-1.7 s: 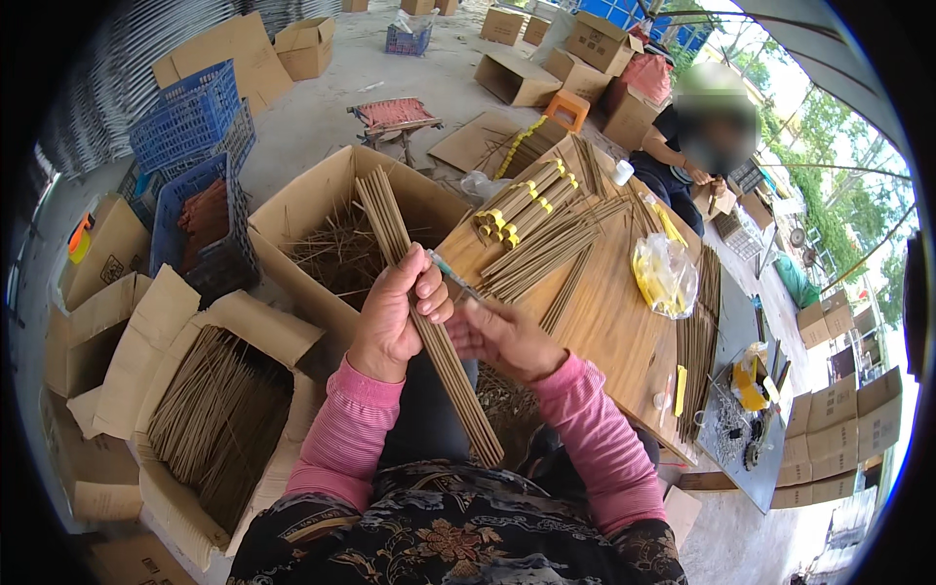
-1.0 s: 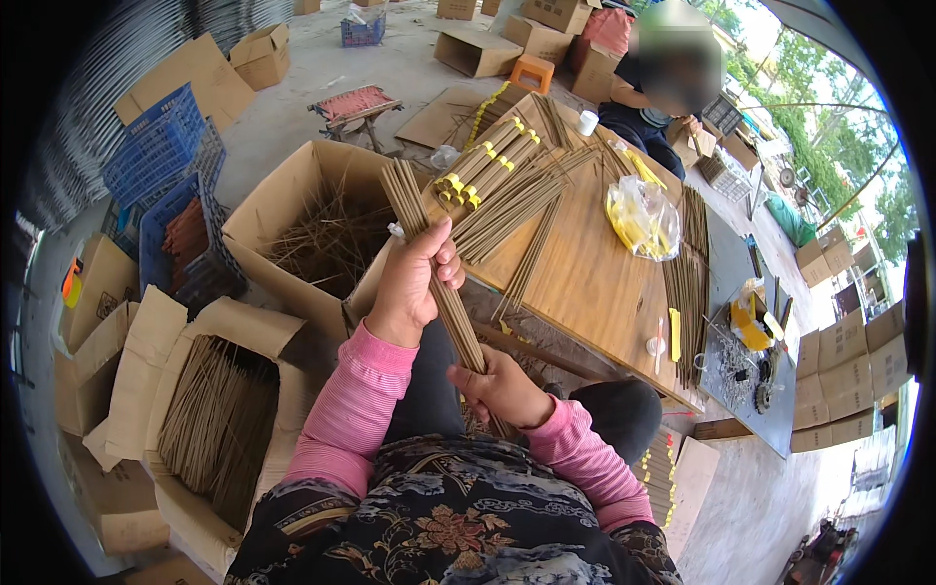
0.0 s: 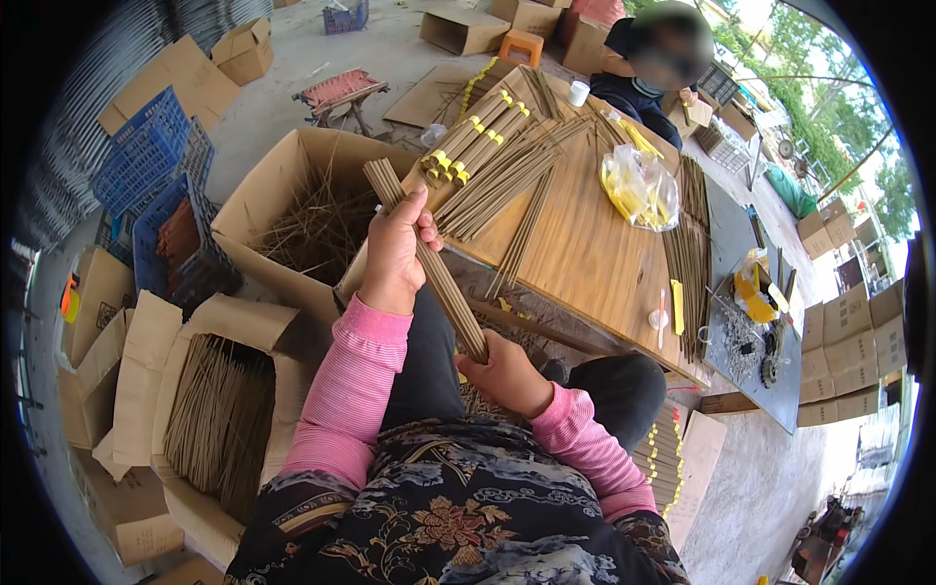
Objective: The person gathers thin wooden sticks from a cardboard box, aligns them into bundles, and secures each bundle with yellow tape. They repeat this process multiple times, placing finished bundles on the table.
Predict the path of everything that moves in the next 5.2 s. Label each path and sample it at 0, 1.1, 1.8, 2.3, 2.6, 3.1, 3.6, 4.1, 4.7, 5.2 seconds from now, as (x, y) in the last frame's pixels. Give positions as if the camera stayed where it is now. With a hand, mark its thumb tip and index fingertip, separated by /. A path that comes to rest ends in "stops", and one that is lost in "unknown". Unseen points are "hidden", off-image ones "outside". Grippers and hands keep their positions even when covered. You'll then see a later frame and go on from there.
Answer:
bundle of thin wooden sticks: (434, 273) (447, 276) (445, 275) (447, 282) (440, 296) (433, 277) (434, 281) (441, 270) stops
left hand: (421, 187)/(418, 202) (449, 212)/(451, 228) (456, 221)/(450, 233) (433, 202)/(438, 217) (396, 183)/(404, 202) (408, 185)/(407, 198) (407, 190)/(404, 201) (445, 211)/(444, 230) (455, 223)/(450, 240) (445, 219)/(440, 240)
right hand: (459, 359)/(471, 358) (456, 365)/(475, 367) (459, 353)/(484, 348) (465, 376)/(478, 374) (467, 394)/(480, 392) (480, 350)/(495, 345) (474, 365)/(487, 356) (468, 364)/(485, 360) (469, 351)/(490, 353) (463, 365)/(482, 364)

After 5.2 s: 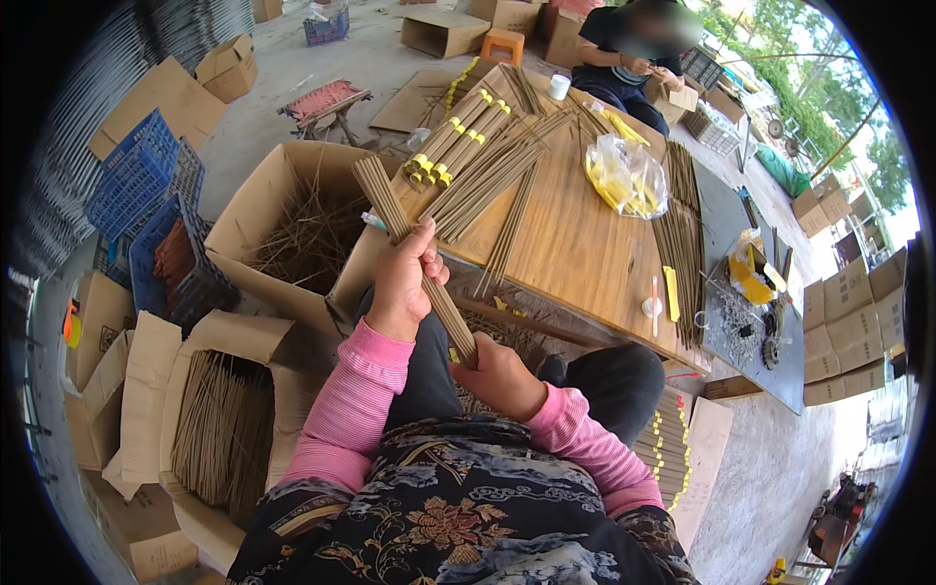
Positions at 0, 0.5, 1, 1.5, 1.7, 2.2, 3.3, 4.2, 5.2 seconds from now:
bundle of thin wooden sticks: (426, 278) (432, 294) (423, 286) (422, 288) (424, 301) (422, 291) (432, 273) (398, 263) (329, 270)
left hand: (427, 222)/(423, 243) (400, 195)/(406, 211) (384, 189)/(385, 204) (377, 194)/(376, 207) (373, 189)/(374, 207) (375, 192)/(373, 210) (437, 224)/(436, 243) (303, 191)/(333, 177) (302, 223)/(317, 230)
right hand: (454, 364)/(473, 362) (450, 378)/(463, 376) (462, 361)/(479, 354) (466, 360)/(482, 348) (457, 378)/(473, 368) (472, 358)/(488, 352) (464, 351)/(479, 343) (446, 348)/(463, 340) (458, 341)/(475, 346)

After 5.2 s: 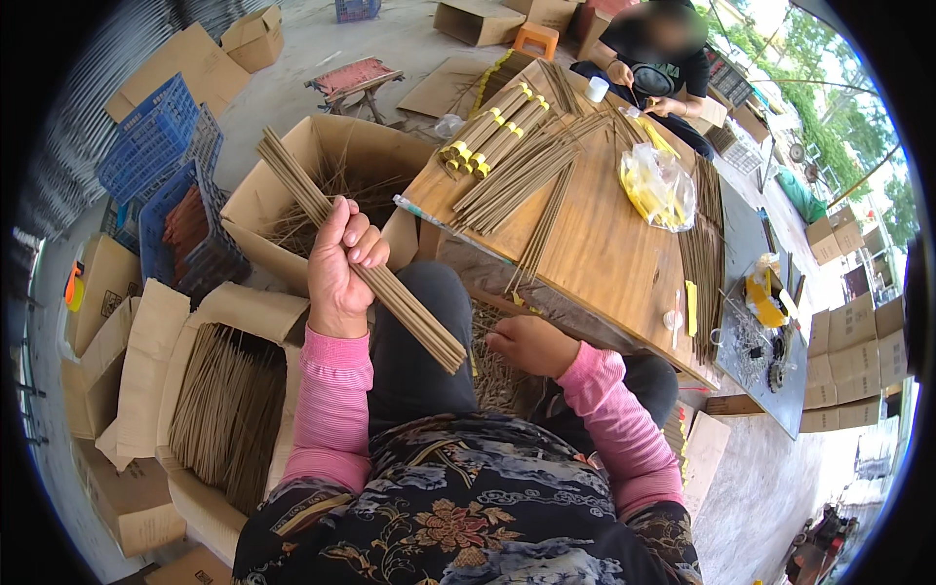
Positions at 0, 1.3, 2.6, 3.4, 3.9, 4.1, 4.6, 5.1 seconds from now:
bundle of thin wooden sticks: (361, 254) (434, 258) (474, 303) (477, 261) (486, 257) (498, 292) (476, 262) (451, 252)
left hand: (336, 202)/(352, 211) (427, 188)/(427, 208) (432, 185)/(450, 197) (465, 165)/(461, 182) (470, 161)/(467, 171) (461, 155)/(472, 161) (439, 136)/(450, 141) (413, 135)/(421, 146)
right hand: (485, 337)/(500, 343) (474, 351)/(494, 350) (487, 389)/(496, 388) (476, 293)/(502, 290) (481, 291)/(506, 288) (479, 317)/(485, 327) (483, 320)/(504, 325) (484, 336)/(507, 330)

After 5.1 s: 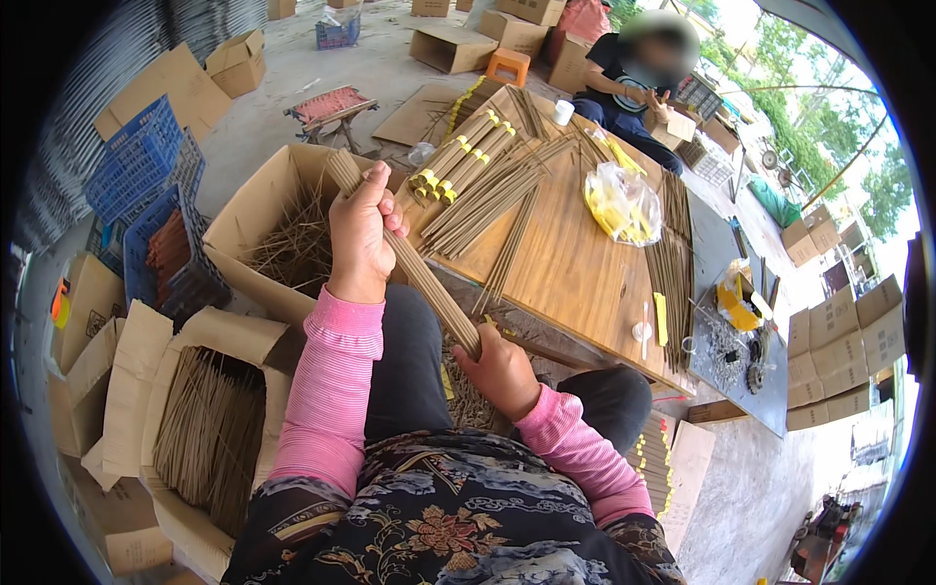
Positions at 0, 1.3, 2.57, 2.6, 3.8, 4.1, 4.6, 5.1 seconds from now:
bundle of thin wooden sticks: (418, 273) (420, 273) (420, 289) (420, 289) (395, 268) (348, 240) (322, 237) (321, 240)
left hand: (381, 164)/(389, 174) (389, 178)/(387, 189) (388, 175)/(384, 189) (389, 177)/(385, 191) (307, 166)/(344, 170) (257, 175)/(303, 163) (236, 192)/(266, 183) (252, 193)/(288, 194)
right hand: (454, 354)/(476, 348) (465, 349)/(482, 337) (454, 372)/(468, 364) (455, 371)/(470, 361) (429, 354)/(440, 353) (379, 312)/(398, 313) (349, 293)/(360, 291) (380, 291)/(391, 281)

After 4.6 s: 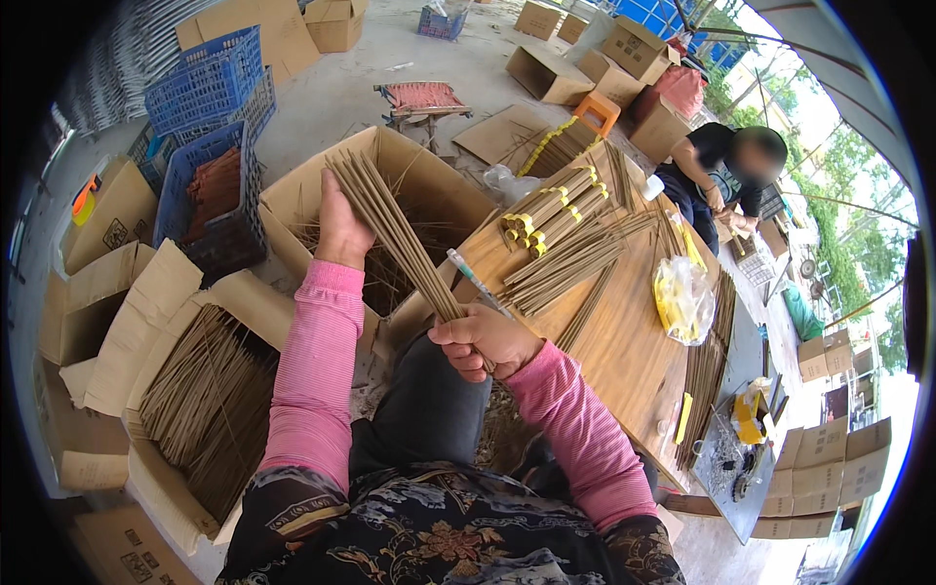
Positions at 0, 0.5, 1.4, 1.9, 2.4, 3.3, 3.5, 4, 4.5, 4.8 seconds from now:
bundle of thin wooden sticks: (409, 256) (408, 259) (397, 258) (382, 266) (350, 220) (348, 170) (373, 204) (316, 195) (405, 272) (455, 304)
left hand: (322, 166)/(353, 165) (344, 179)/(382, 192) (326, 188)/(356, 190) (317, 182)/(337, 187) (288, 112)/(284, 130) (366, 106)/(358, 111) (403, 154)/(391, 155) (294, 96)/(298, 99) (366, 107)/(366, 115) (427, 122)/(424, 140)
right hand: (433, 334)/(444, 336) (453, 332)/(467, 325) (435, 338)/(450, 333) (448, 339)/(460, 330) (423, 315)/(440, 307) (418, 219)/(414, 215) (410, 186)/(404, 209) (391, 194)/(417, 203) (455, 340)/(417, 339) (507, 356)/(460, 365)

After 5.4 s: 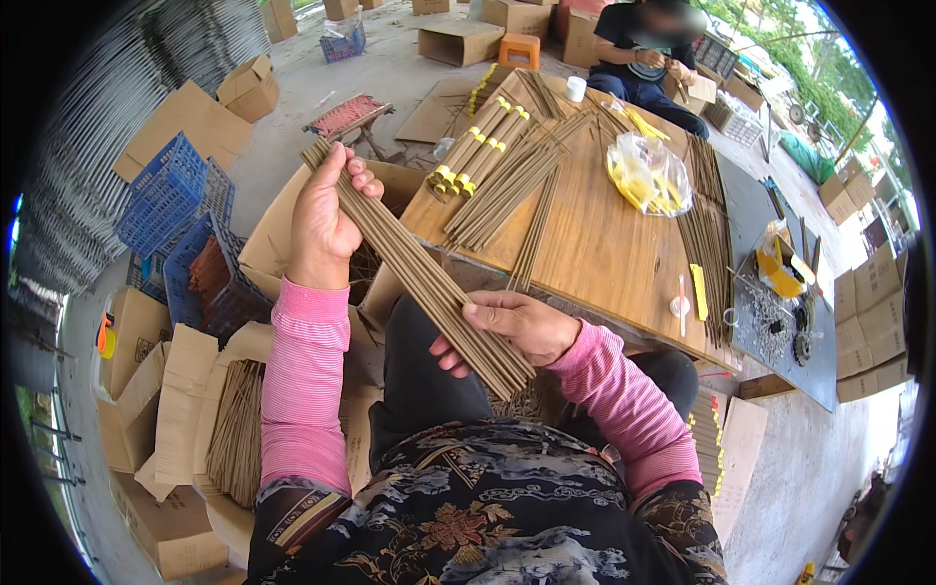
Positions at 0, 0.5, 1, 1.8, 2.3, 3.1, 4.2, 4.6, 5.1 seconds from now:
bundle of thin wooden sticks: (415, 273) (417, 263) (491, 277) (508, 293) (511, 298) (510, 299) (505, 241) (609, 200) (602, 206)
left hand: (336, 146)/(347, 155) (341, 130)/(346, 142) (433, 135)/(450, 142) (460, 210)/(484, 164) (494, 271)/(517, 227) (494, 270)/(519, 233) (526, 203)/(523, 221) (663, 218)/(649, 213) (659, 220)/(642, 214)
right hand: (471, 306)/(444, 323) (539, 366)/(519, 353) (523, 355)/(492, 358) (539, 367)/(515, 366) (539, 366)/(510, 367) (541, 371)/(508, 369) (513, 343)/(518, 337) (576, 248)/(582, 234) (574, 249)/(574, 237)

